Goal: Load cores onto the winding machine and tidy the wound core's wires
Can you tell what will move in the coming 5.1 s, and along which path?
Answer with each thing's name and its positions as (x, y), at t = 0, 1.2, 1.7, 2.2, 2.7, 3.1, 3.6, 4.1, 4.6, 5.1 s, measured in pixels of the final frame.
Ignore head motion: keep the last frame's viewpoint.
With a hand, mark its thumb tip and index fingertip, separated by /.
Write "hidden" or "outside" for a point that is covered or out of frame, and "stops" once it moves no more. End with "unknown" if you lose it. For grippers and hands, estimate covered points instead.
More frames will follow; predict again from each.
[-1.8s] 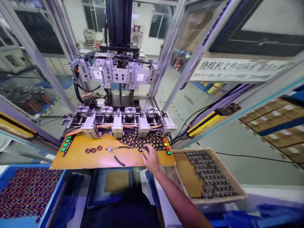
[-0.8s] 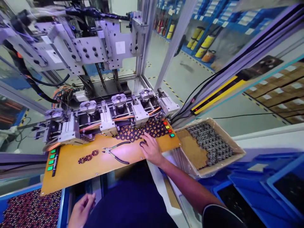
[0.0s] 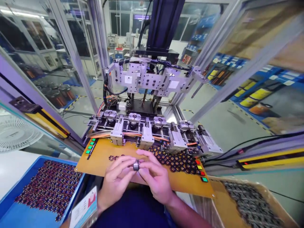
unwound black and steel stator core: (136, 165) (113, 110) (111, 112) hidden hidden hidden (111, 112) stops
unwound black and steel stator core: hidden hidden hidden hidden hidden hidden hidden hidden (163, 160) (136, 163)
left hand: (132, 170)/(136, 162) (108, 159)/(108, 156) (108, 158)/(110, 156) (108, 158)/(110, 155) (108, 158)/(110, 155) (108, 157)/(110, 156) (104, 131)/(105, 123) (112, 118)/(111, 112) (124, 157)/(126, 151) (132, 167)/(137, 159)
right hand: (140, 168)/(136, 169) (109, 112)/(111, 112) (111, 114)/(110, 115) (111, 113)/(111, 116) (114, 114)/(111, 116) (116, 116)/(109, 115) (157, 166)/(152, 157) (167, 169)/(163, 165) (161, 163)/(157, 163) (137, 166)/(135, 166)

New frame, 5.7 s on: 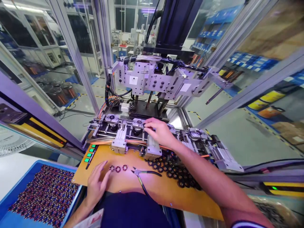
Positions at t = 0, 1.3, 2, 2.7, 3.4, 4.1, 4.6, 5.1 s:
unwound black and steel stator core: (144, 125) (140, 120) stops
unwound black and steel stator core: hidden hidden (185, 181) (160, 193) (170, 141) (169, 124) stops
left hand: (109, 171)/(108, 162) (108, 169)/(107, 160) (103, 170)/(105, 163) (163, 204)/(164, 191) (109, 174)/(106, 165) (106, 166)/(98, 157) (106, 167)/(101, 159) (107, 167)/(103, 159)
right hand: (145, 129)/(142, 130) (145, 124)/(139, 124) (189, 180)/(184, 174) (163, 198)/(162, 199) (171, 146)/(168, 146) (171, 126)/(167, 127) (174, 128)/(167, 126) (175, 132)/(167, 129)

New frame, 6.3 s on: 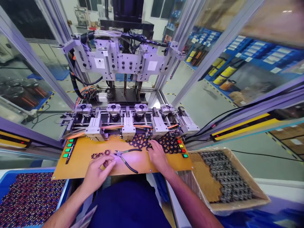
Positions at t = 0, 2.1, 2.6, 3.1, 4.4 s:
unwound black and steel stator core: (149, 146) (167, 106) stops
right hand: (150, 149)/(146, 151) (170, 105)/(166, 107) (176, 112)/(166, 107) (178, 112)/(170, 104) (187, 153)/(187, 154)

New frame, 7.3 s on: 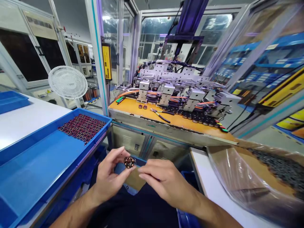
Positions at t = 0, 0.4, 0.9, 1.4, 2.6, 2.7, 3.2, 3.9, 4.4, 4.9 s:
copper-wound stator core with loose wires: (130, 162) (140, 146) (138, 147) (140, 150) (141, 157) (142, 156) (144, 160) stops
left hand: (130, 167)/(123, 148) (143, 150)/(137, 133) (140, 152)/(137, 133) (140, 156)/(139, 136) (142, 160)/(144, 152) (144, 161)/(145, 153) (144, 165)/(148, 156) (144, 165)/(147, 157) (144, 166)/(146, 155) (143, 167)/(145, 157)
right hand: (140, 172)/(138, 176) (140, 172)/(140, 176) (140, 148)/(143, 152) (142, 150)/(145, 152) (150, 151)/(154, 158) (149, 152)/(152, 157) (149, 157)/(148, 153) (145, 148)/(148, 153) (146, 156)/(148, 161) (147, 158)/(150, 164)

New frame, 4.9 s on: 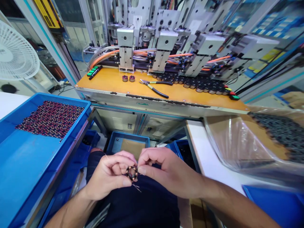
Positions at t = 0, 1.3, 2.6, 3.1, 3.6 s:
copper-wound stator core with loose wires: (132, 173) (131, 177) (136, 164) (137, 177) (134, 171)
left hand: (132, 185)/(135, 167) (129, 195)/(136, 173) (135, 176)/(137, 161) (126, 192)/(132, 167) (128, 184)/(136, 167)
right hand: (137, 167)/(142, 176) (140, 180)/(138, 178) (148, 164)/(144, 171) (148, 174)/(145, 181) unknown

